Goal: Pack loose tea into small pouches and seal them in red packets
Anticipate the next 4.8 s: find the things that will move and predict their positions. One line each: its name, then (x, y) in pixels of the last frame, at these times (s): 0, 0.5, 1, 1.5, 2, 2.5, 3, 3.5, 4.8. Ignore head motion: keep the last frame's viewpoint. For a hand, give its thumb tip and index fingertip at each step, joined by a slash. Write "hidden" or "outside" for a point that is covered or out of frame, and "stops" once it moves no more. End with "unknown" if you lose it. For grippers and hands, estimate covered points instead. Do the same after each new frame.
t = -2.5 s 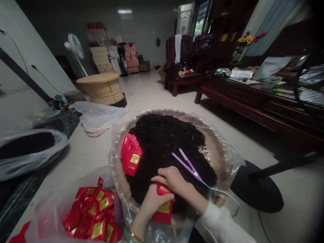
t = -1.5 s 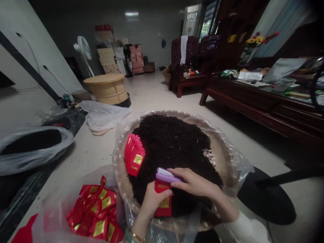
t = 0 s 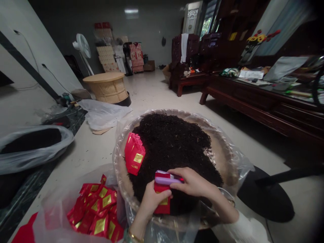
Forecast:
purple heat sealer: (169, 178) (167, 179) (166, 177) (173, 162) (181, 173) stops
red packet with gold label: (163, 197) (163, 200) (161, 199) (161, 197) (163, 203) (99, 216) hidden hidden hidden
red packet with gold label: (136, 161) (136, 161) (136, 161) (136, 161) (136, 161) (136, 161) (139, 161) (145, 156) (157, 187)
left hand: (173, 191)/(168, 183) (161, 176)/(163, 175) (164, 178)/(162, 173) (159, 175)/(160, 175) (157, 179)/(164, 184) (127, 209)/(126, 199) (134, 172)/(132, 163) (144, 169)/(138, 162) (155, 179)/(157, 177)
right hand: (170, 185)/(165, 175) (167, 183)/(165, 184) (166, 182)/(162, 179) (164, 175)/(165, 175) (160, 183)/(164, 191) (137, 195)/(133, 187) (150, 237)/(154, 234) (156, 178)/(153, 173) (161, 174)/(158, 177)

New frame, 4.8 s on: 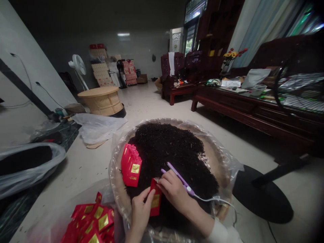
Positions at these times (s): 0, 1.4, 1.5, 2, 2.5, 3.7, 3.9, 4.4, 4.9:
red packet with gold label: (155, 197) (157, 198) (158, 201) (158, 191) (160, 192) (144, 187) stops
left hand: (153, 189)/(155, 187) (155, 194)/(159, 196) (155, 194)/(160, 197) (149, 196)/(153, 181) (151, 199)/(155, 181) (148, 188)/(141, 178) stops
right hand: (158, 183)/(156, 186) (155, 210)/(155, 212) (154, 212)/(151, 214) (158, 186)/(148, 190) (158, 187)/(146, 189) (156, 162)/(153, 149) (143, 151)/(140, 138) (144, 158)/(140, 152) (144, 172)/(140, 157)

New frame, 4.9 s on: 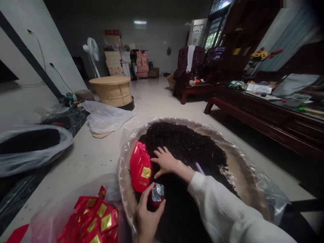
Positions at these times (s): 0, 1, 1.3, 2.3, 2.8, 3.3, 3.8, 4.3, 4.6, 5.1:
red packet with gold label: (156, 196) (167, 195) (171, 191) (167, 191) (170, 201) (164, 200) (164, 199) (161, 206) (164, 205) (165, 205)
handful of loose dark tea: hidden (189, 180) (190, 180) (174, 186) hidden hidden hidden hidden hidden hidden
left hand: (159, 198)/(153, 186) (170, 197)/(164, 182) (173, 195)/(167, 179) (171, 191)/(163, 178) (178, 200)/(163, 182) (170, 198)/(156, 181) (170, 199)/(164, 193) (167, 200)/(162, 199) (170, 200)/(164, 200) (171, 201)/(163, 191)
right hand: (156, 177)/(152, 159) (193, 166)/(189, 167) (201, 164)/(188, 166) (184, 187)/(175, 176) (177, 202)/(169, 199) (172, 187)/(169, 167) (162, 192)/(161, 191) (172, 181)/(173, 182) (186, 176)/(175, 177) (172, 203)/(165, 195)

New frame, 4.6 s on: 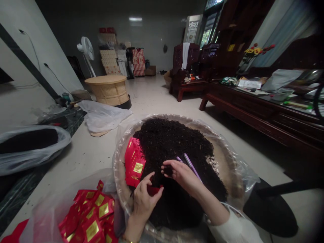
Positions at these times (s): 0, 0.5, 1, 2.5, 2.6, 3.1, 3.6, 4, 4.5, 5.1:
purple heat sealer: (190, 167) (190, 167) (190, 167) (190, 167) (190, 167) (190, 167) (187, 164) (186, 165) (180, 176) (172, 180)
red packet with gold label: (153, 189) (153, 188) (156, 189) (169, 196) (169, 197) (167, 203) (162, 194) (160, 190) (164, 194) (165, 200)
left hand: (158, 185)/(153, 184) (159, 186)/(153, 177) (159, 193)/(149, 171) (167, 191)/(169, 193) (165, 188)/(169, 193) (167, 188)/(171, 192) (169, 188)/(167, 185) (164, 182)/(163, 181) (171, 192)/(168, 189) (175, 197)/(171, 193)
right hand: (170, 162)/(162, 165) (157, 185)/(153, 180) (167, 178)/(165, 179) (164, 173)/(178, 183) (165, 173)/(178, 183) (162, 179)/(175, 189) (182, 169)/(183, 162) (190, 174)/(188, 160) (180, 186)/(175, 171) (171, 187)/(168, 185)

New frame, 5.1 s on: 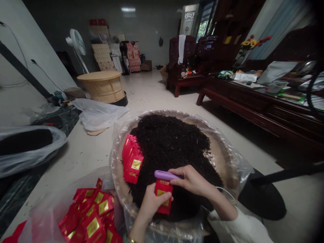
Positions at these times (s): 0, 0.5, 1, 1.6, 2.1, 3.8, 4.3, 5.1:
purple heat sealer: (169, 175) (169, 177) (168, 178) (167, 178) (167, 178) (184, 175) stops
red packet with gold label: (163, 195) (164, 191) (164, 201) (163, 203) (163, 203) (103, 201) (103, 208) hidden
red packet with gold label: (135, 167) (135, 167) (135, 167) (135, 167) (135, 167) (135, 167) (136, 166) (159, 184)
left hand: (172, 192)/(168, 188) (165, 183)/(163, 173) (163, 175)/(164, 174) (162, 175)/(163, 174) (162, 174)/(163, 174) (147, 177)/(147, 173) (134, 178)/(131, 169) (154, 188)/(156, 180)
right hand: (168, 182)/(165, 180) (169, 183)/(166, 181) (166, 181)/(166, 183) (162, 181)/(165, 185) (162, 180)/(166, 186) (145, 181)/(139, 168) (164, 181)/(159, 176) (166, 180)/(155, 181)

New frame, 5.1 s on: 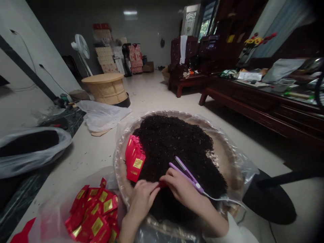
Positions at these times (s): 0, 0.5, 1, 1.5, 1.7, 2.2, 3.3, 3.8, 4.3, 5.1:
purple heat sealer: (187, 175) (187, 175) (187, 175) (187, 175) (187, 175) (187, 175) (182, 165) (192, 162) stops
red packet with gold label: (161, 184) (162, 189) (161, 200) (162, 192) (168, 198) (166, 191) (157, 185) (153, 183) (156, 182) (164, 180)
left hand: (157, 188)/(159, 180) (163, 185)/(165, 187) (160, 186)/(165, 187) (162, 188)/(165, 193) (165, 192)/(170, 195) (159, 184)/(165, 180) (156, 189)/(154, 175) (154, 185)/(151, 172) (156, 184)/(154, 171) (163, 183)/(161, 168)
right hand: (169, 180)/(158, 181) (170, 176)/(163, 167) (169, 187)/(163, 191) (167, 198)/(162, 201) (163, 214)/(165, 214) (162, 193)/(158, 200) (188, 174)/(184, 155) (163, 192)/(158, 178) (172, 165)/(171, 162) (184, 149)/(172, 154)

